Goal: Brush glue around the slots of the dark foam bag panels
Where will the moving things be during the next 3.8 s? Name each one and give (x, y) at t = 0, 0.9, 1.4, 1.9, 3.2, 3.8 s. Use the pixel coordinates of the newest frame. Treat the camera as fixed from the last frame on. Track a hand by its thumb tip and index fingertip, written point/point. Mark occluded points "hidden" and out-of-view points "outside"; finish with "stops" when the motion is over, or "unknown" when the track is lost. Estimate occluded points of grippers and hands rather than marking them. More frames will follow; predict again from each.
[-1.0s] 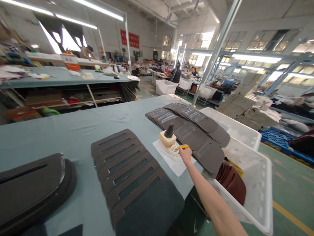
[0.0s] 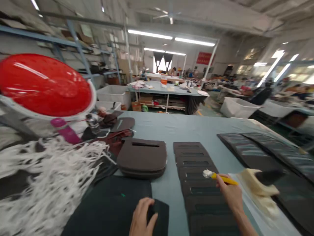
yellow-handled glue brush: (219, 177) (132, 134) (168, 152) (120, 163) (154, 142) (167, 152)
right hand: (217, 176)/(217, 176) (131, 132)/(133, 135) (167, 149)/(168, 154) (120, 162)/(120, 163) (151, 140)/(151, 142) (165, 150)/(164, 150)

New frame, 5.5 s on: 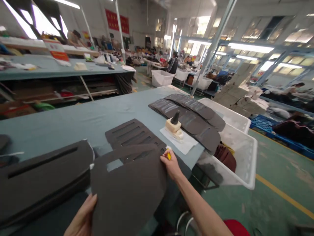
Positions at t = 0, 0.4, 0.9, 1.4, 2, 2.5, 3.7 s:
yellow-handled glue brush: (169, 154) (194, 164) (188, 159) stops
dark slotted foam panel: (129, 190) (174, 200) (172, 193) (174, 189) (173, 190) (173, 191) (176, 190)
left hand: (109, 198)/(109, 189) (158, 211)/(153, 215) (157, 205)/(148, 201) (155, 205)/(150, 197) (156, 205)/(151, 197) (157, 204)/(151, 197) (158, 208)/(153, 199)
right hand: (162, 158)/(165, 156) (189, 171)/(191, 169) (185, 165)/(185, 164) stops

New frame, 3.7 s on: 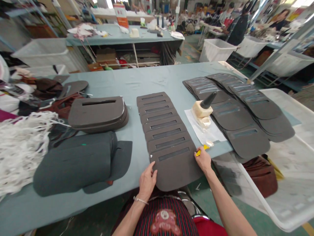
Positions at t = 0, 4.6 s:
yellow-handled glue brush: (203, 149) (228, 177)
right hand: (196, 153)/(197, 151) (220, 173)/(218, 171)

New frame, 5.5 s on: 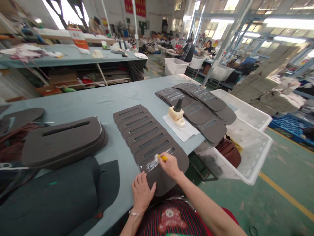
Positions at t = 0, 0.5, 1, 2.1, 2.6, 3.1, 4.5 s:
yellow-handled glue brush: (161, 158) (180, 146) (155, 166) (176, 141) (192, 119) (191, 121) (169, 136)
left hand: (153, 181)/(148, 175) (153, 181)/(148, 174) (152, 182)/(147, 174) (152, 175)/(150, 168) unknown
right hand: (164, 157)/(163, 157) (178, 147)/(176, 148) (157, 163)/(156, 164) (174, 142)/(173, 143) (193, 118)/(190, 120) (190, 121)/(188, 122) (169, 135)/(168, 137)

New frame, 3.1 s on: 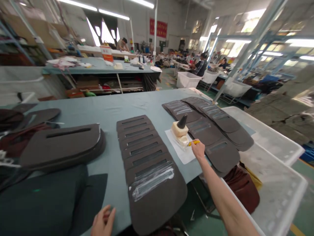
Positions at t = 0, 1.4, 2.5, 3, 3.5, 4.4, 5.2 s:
yellow-handled glue brush: (193, 143) (166, 158) (164, 149) (166, 156) (163, 155) (159, 157) (155, 153)
left hand: (114, 212)/(110, 209) (129, 189)/(129, 184) (129, 180)/(131, 174) stops
right hand: (192, 143)/(191, 143) (165, 157)/(165, 159) (161, 150)/(160, 151) (164, 156)/(164, 156) (161, 155)/(162, 155) (158, 157)/(158, 157) (155, 153)/(153, 154)

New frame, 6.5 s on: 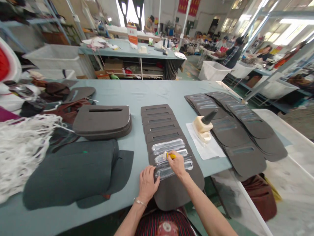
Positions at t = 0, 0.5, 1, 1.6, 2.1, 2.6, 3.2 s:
yellow-handled glue brush: (170, 155) (190, 150) (173, 162) (186, 159) (197, 159) (194, 169) (200, 169)
left hand: (157, 176)/(157, 168) (158, 175)/(156, 168) (158, 185)/(158, 176) (159, 185)/(159, 176) (158, 185)/(158, 176) (158, 195)/(159, 186) (159, 195)/(159, 186)
right hand: (166, 157)/(164, 157) (192, 150)/(190, 151) (168, 163)/(166, 163) (187, 160)/(185, 159) (196, 159)/(194, 159) (194, 169)/(191, 169) (199, 169)/(196, 170)

